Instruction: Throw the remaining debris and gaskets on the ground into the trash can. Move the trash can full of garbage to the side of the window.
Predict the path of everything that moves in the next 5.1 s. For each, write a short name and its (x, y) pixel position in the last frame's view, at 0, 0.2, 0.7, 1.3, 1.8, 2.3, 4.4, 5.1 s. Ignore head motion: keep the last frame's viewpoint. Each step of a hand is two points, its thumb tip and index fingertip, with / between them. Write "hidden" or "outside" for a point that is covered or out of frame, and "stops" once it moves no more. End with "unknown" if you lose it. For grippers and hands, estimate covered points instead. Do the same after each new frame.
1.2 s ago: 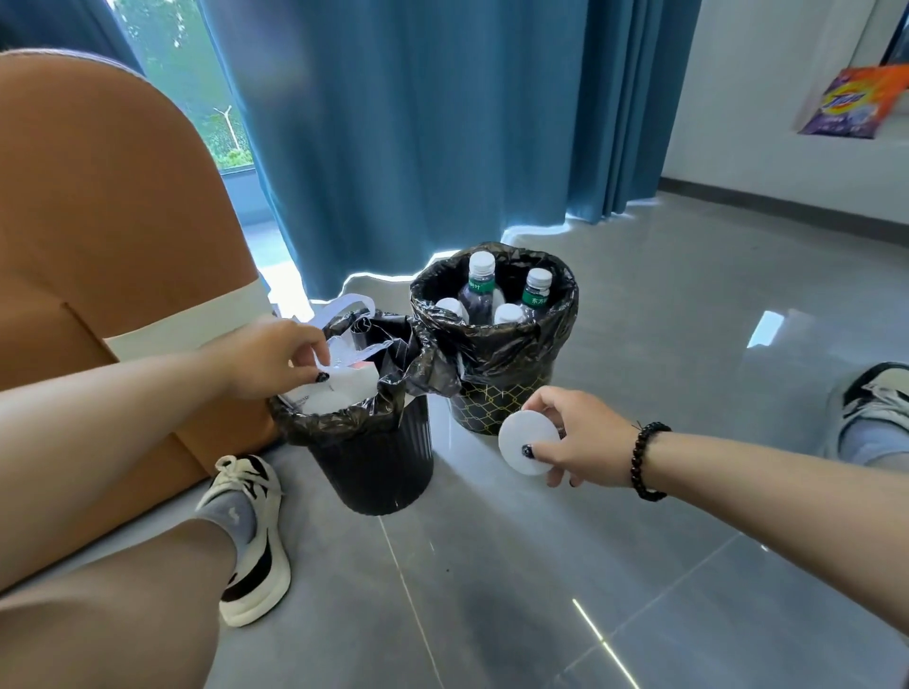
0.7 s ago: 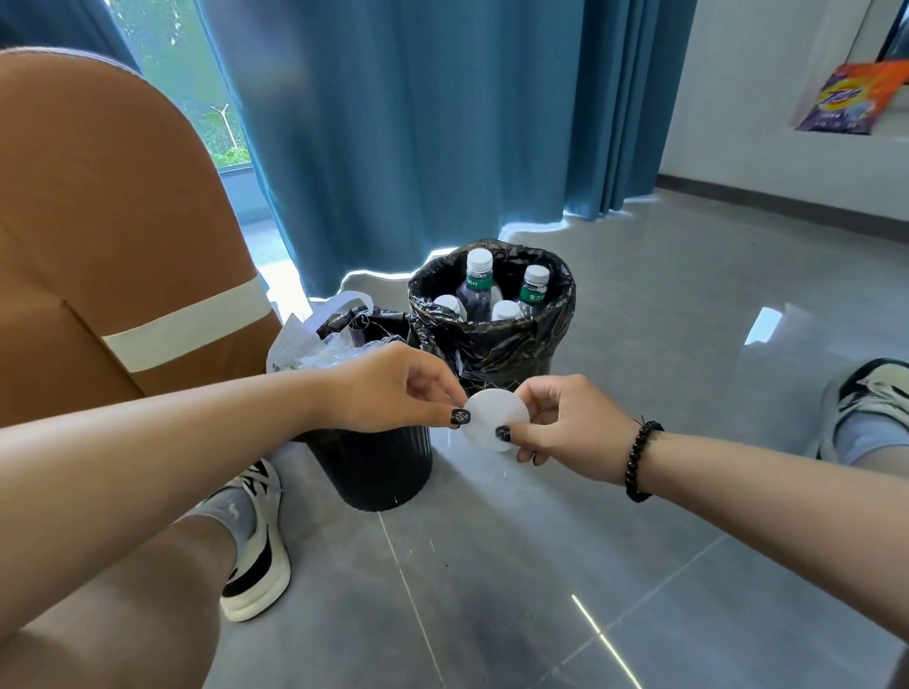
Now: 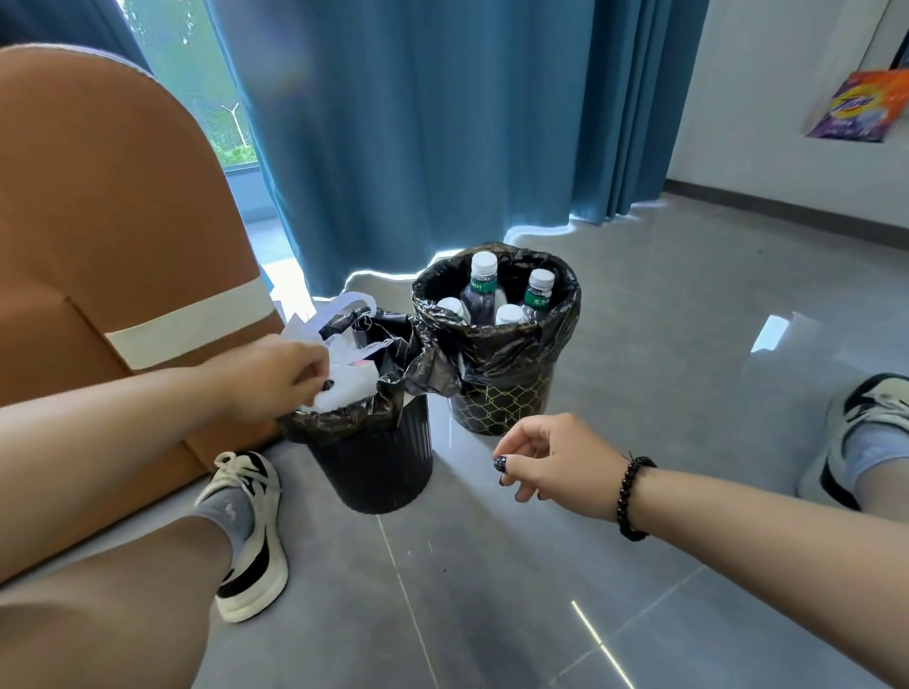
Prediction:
black ribbed trash can with paper and plastic waste: (365, 422) (365, 422) (365, 422) (365, 422) (365, 422) (365, 422) (422, 357) (400, 243)
gold-patterned trash can with bottles: (497, 341) (497, 341) (497, 341) (497, 341) (497, 341) (497, 341) (521, 277) (568, 246)
left hand: (323, 378)/(314, 385) (344, 373)/(342, 382) (363, 352)/(374, 359) (447, 348)/(452, 358) (380, 283)/(383, 291) (304, 310)/(301, 295) (362, 325)/(362, 357) (354, 243)/(359, 254)
right hand: (502, 461)/(496, 462) (510, 461)/(500, 465) (539, 406)/(539, 422) (638, 271)/(621, 287) (456, 279)/(449, 290) (347, 284)/(335, 289) (547, 316)/(551, 308) (565, 283)/(572, 278)

